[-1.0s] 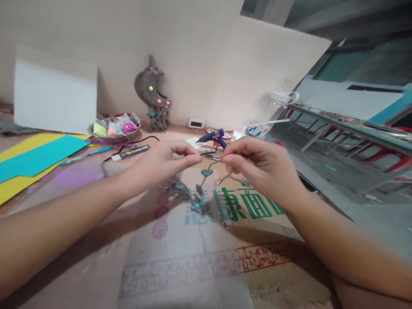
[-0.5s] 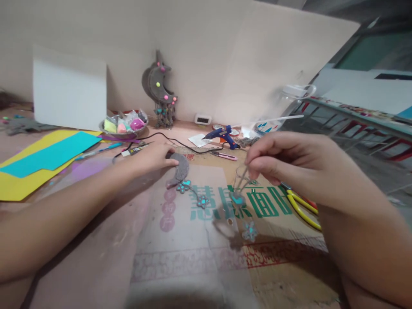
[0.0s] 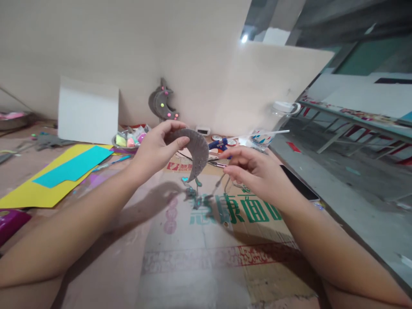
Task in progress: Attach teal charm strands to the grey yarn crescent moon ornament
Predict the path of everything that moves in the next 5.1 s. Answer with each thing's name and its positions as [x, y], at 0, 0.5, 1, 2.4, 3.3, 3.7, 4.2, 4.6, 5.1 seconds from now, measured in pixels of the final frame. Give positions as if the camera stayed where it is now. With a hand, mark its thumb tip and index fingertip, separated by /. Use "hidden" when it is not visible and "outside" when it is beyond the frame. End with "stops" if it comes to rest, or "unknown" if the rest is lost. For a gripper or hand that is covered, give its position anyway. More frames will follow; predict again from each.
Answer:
grey yarn crescent moon: [194, 144] [207, 135] [204, 133] [194, 133] [182, 137] [181, 140] [183, 139] [183, 139] [178, 145]
left hand: [189, 140]/[189, 131] [201, 128]/[198, 119] [214, 160]/[202, 173] [202, 156]/[195, 165] [202, 154]/[196, 163] [203, 156]/[199, 165] [204, 157]/[202, 166] [204, 155]/[201, 164] [201, 159]/[196, 165]
right hand: [222, 168]/[219, 163] [215, 157]/[222, 166] [214, 152]/[222, 160] [222, 167]/[220, 164] [216, 167]/[216, 157] stops

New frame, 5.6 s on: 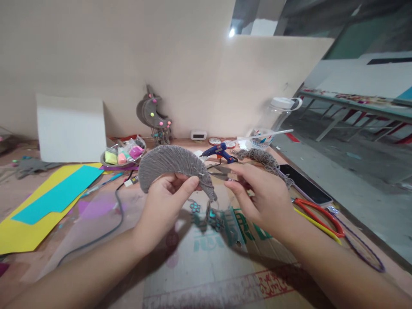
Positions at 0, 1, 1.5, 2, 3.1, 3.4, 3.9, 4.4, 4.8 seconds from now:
small thread snips: [225, 173] [219, 184] [220, 180] [218, 181] [220, 178] [219, 181] stops
left hand: [198, 177]/[197, 185] [202, 183]/[200, 190] [203, 183]/[201, 190] [201, 183]/[198, 188] [201, 181]/[200, 188] [201, 184]/[200, 189] stops
right hand: [225, 184]/[222, 170] [220, 189]/[216, 182] [222, 190]/[219, 177] [221, 189]/[217, 178] [221, 188]/[218, 175] [220, 189]/[216, 177] [220, 189]/[216, 180] [223, 187]/[219, 175] [221, 189]/[218, 178]

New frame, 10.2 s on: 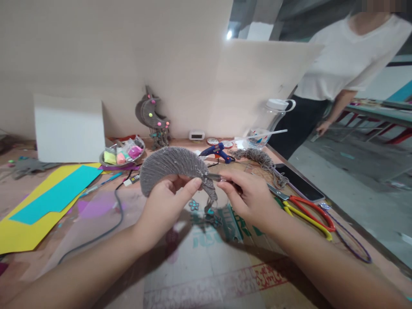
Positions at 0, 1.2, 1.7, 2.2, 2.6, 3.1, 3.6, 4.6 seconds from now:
small thread snips: [218, 179] [221, 176] [217, 179] [218, 179] [219, 176] [218, 178] [225, 173] [217, 179]

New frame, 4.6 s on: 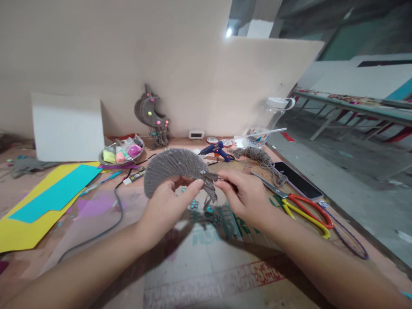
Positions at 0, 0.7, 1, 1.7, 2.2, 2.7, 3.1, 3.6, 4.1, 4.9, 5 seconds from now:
grey yarn crescent moon: [178, 163] [178, 163] [179, 164] [181, 163] [181, 164] [180, 163] [181, 162] [172, 157] [170, 162] stops

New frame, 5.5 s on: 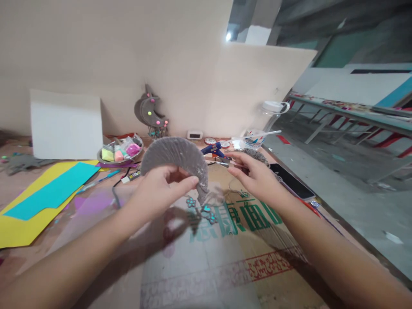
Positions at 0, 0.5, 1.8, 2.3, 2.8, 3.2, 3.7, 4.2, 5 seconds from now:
grey yarn crescent moon: [180, 154] [191, 161] [187, 159] [165, 143] [136, 102] [172, 180] [171, 188] [169, 201] hidden
yarn strand with teal charms: [209, 213] [209, 213] [209, 213] [209, 213] [209, 212] [228, 210] [233, 230] [245, 239] [205, 214]
small thread snips: [225, 162] hidden hidden hidden [237, 191] stops
left hand: [197, 180]/[192, 184] [204, 188]/[198, 195] [199, 187]/[189, 196] [184, 174]/[176, 178] [152, 142]/[150, 148] [173, 192]/[162, 195] [193, 196]/[196, 182] [230, 208]/[226, 187] [199, 197]/[200, 210]
right hand: [229, 169]/[225, 157] [223, 179]/[214, 183] [215, 177]/[208, 181] [221, 174]/[223, 182] [215, 205]/[209, 201] [229, 176]/[226, 178] [222, 173]/[219, 176] [236, 135]/[233, 140] [216, 166]/[204, 155]

